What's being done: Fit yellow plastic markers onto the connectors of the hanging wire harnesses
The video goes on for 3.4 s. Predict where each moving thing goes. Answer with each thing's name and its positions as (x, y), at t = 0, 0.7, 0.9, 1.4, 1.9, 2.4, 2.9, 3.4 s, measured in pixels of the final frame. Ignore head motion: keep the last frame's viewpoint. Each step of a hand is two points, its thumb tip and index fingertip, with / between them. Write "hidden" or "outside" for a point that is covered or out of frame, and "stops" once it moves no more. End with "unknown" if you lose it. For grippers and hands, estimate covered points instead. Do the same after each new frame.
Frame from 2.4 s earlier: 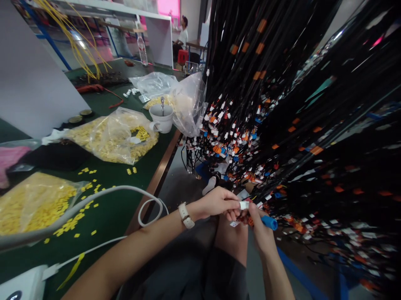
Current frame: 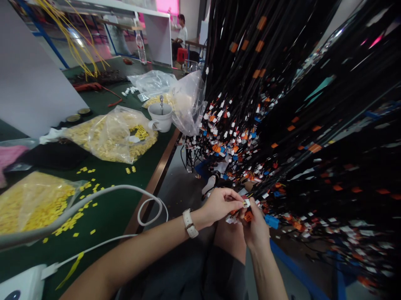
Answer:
white connector on black wire: (246, 203) (245, 203) (244, 205) (244, 206) (242, 202) (234, 190) (239, 198) (242, 207)
blue connector on black wire: (272, 222) (269, 224) (269, 225) (269, 226) (267, 227) (258, 227) (255, 237) (257, 244)
left hand: (247, 205)/(245, 205) (248, 208)/(247, 200) (248, 211)/(251, 201) (245, 211)/(250, 203) (246, 206)/(249, 200) (237, 192)/(240, 189) (242, 201)/(246, 197) (243, 212)/(250, 205)
right hand: (252, 197)/(247, 207) (249, 200)/(243, 211) (249, 201)/(241, 205) (248, 202)/(237, 205) (251, 201)/(238, 210) (246, 204)/(240, 196) (247, 214)/(247, 202) (253, 219)/(252, 209)

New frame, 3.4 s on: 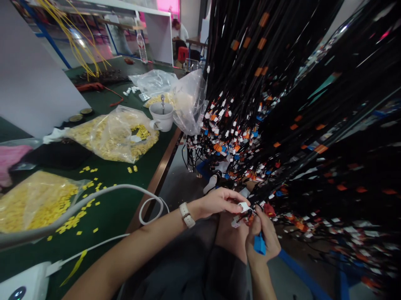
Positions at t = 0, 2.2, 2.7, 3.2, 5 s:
blue connector on black wire: (259, 244) (240, 225) (237, 225) (237, 227) (234, 223)
right hand: (255, 219)/(254, 209) (237, 230)/(237, 239) (234, 230)/(235, 238) (233, 231)/(237, 241) (231, 229)/(233, 238)

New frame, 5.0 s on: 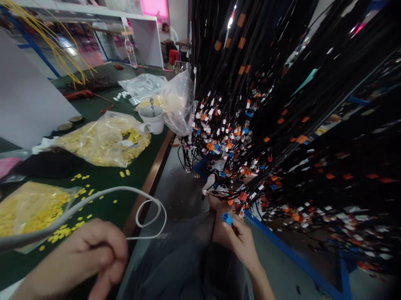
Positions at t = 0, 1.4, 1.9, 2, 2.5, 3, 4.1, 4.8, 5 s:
blue connector on black wire: (227, 218) (224, 218) (226, 219) (225, 219) (224, 222) (225, 227) stops
left hand: (117, 243)/(121, 252) (220, 209)/(220, 213) (219, 211)/(219, 213) (220, 212)/(220, 215) (221, 219)/(222, 216) (223, 220)/(221, 218) (225, 228)/(224, 227) (225, 231)/(222, 226) (223, 226)/(222, 223)
right hand: (224, 224)/(227, 233) (224, 223)/(219, 217) (225, 225)/(220, 218) (225, 224)/(221, 217) (224, 227)/(223, 215) (223, 228)/(224, 224) stops

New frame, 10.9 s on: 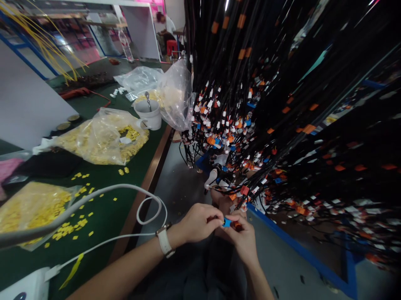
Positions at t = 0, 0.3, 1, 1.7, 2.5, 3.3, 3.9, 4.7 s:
blue connector on black wire: (227, 223) (226, 223) (228, 226) (225, 219) (223, 214) (206, 191) hidden hidden
orange connector on black wire: (236, 224) (237, 225) (238, 226) (237, 221) (239, 221) (235, 211) (232, 210) (225, 211)
left hand: (220, 221)/(225, 225) (225, 225)/(222, 219) (231, 230)/(234, 232) (221, 225)/(219, 207) (210, 227)/(212, 226) (206, 195)/(204, 189) (216, 202)/(215, 199) (221, 211)/(220, 207)
right hand: (223, 223)/(225, 220) (223, 223)/(224, 219) (224, 226)/(226, 222) (226, 219)/(225, 214) (223, 218)/(225, 207) (230, 212)/(230, 194) (226, 212)/(226, 202) (221, 213)/(226, 210)

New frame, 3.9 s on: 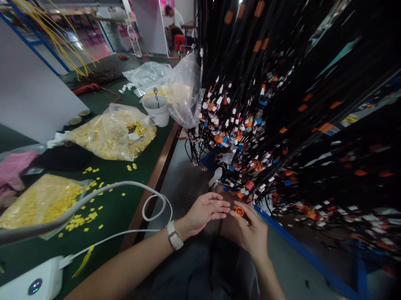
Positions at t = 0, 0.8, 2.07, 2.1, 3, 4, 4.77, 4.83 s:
orange connector on black wire: (240, 212) (233, 213) (230, 211) (230, 211) (229, 211) (229, 214) stops
left hand: (224, 202)/(223, 199) (229, 212)/(228, 208) (231, 214)/(230, 213) (231, 213)/(230, 213) (229, 214)/(228, 214) (234, 218)/(239, 208) (236, 221)/(238, 211) (236, 220)/(239, 211)
right hand: (233, 213)/(234, 203) (229, 214)/(233, 211) (232, 212)/(231, 210) (232, 212)/(231, 210) (231, 212)/(230, 210) (233, 216)/(230, 212) (232, 219)/(232, 216) (232, 219)/(232, 216)

